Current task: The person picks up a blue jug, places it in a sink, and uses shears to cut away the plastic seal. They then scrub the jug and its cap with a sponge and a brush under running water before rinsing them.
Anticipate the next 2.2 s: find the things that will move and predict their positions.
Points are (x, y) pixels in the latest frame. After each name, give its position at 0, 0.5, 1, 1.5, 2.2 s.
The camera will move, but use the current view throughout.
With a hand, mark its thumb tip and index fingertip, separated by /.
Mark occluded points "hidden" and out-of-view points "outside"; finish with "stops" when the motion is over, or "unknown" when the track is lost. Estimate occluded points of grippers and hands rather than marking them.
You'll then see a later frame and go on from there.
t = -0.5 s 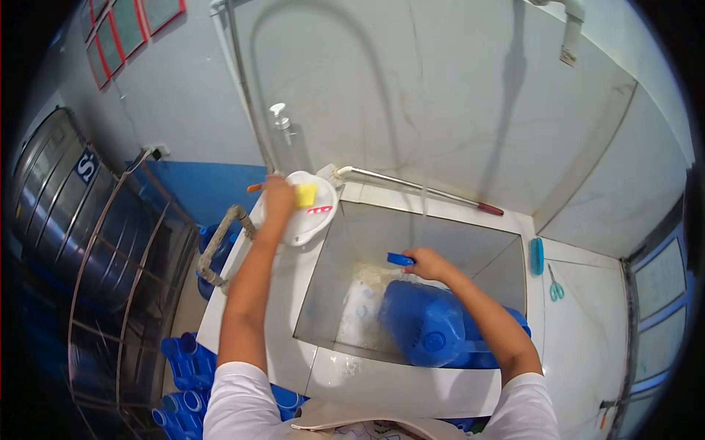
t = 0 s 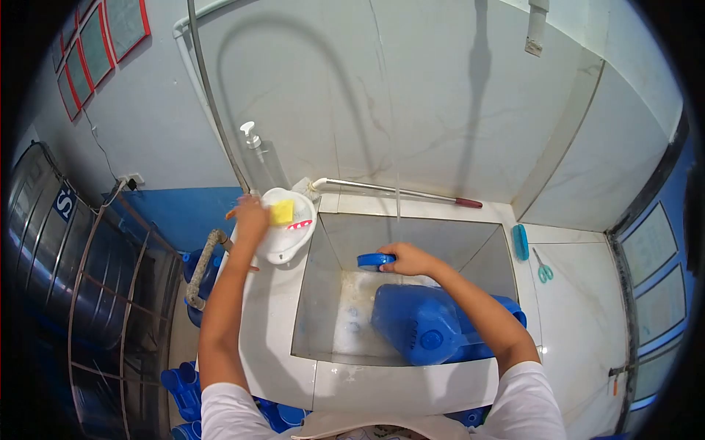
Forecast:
round blue jug cap: (376, 261) (394, 243) (388, 210) (399, 218) (463, 222)
blue plastic water jug: (437, 323) (437, 323) (437, 323) (444, 320) (419, 304)
left hand: (271, 209)/(258, 199) (392, 223)/(394, 227) (382, 238)/(388, 231) (470, 341)/(472, 334) (411, 310)/(404, 301)
right hand: (383, 266)/(378, 256) (392, 197)/(390, 200) (405, 234)/(400, 226) (407, 242)/(404, 239) (478, 201)/(476, 200)

